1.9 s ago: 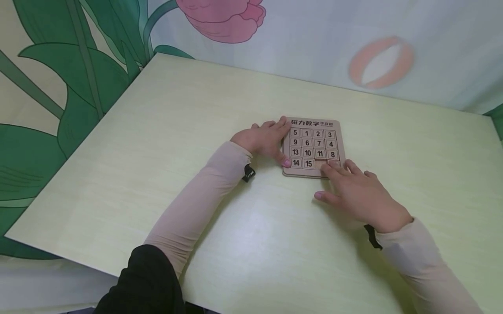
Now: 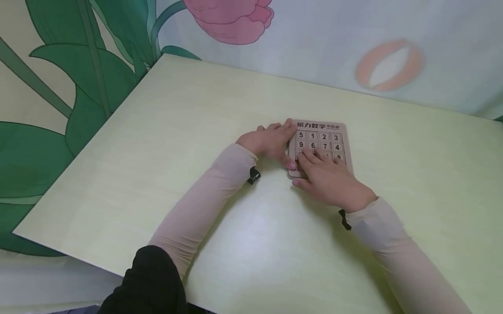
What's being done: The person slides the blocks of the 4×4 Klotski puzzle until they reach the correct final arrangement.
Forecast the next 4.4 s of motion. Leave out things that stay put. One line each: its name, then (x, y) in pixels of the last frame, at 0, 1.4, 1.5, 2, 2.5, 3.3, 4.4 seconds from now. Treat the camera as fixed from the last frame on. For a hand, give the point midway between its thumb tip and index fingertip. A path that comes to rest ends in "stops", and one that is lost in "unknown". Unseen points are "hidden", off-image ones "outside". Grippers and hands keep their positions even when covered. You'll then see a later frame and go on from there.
wooden tile numbered 13: (301, 155) hidden hidden hidden hidden (303, 167) (303, 167)
wooden tile numbered 5: (301, 135) (301, 135) (301, 135) (301, 144) stops
right hand: (293, 167) (293, 150) (293, 148) (295, 158) (293, 153) (300, 147) (295, 145)

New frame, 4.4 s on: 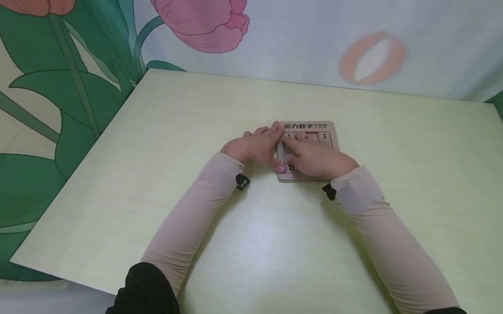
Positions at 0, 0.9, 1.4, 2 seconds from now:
wooden tile numbered 3: (324, 136) (312, 137) stops
right hand: (282, 146) (298, 142) (312, 139) (316, 141)

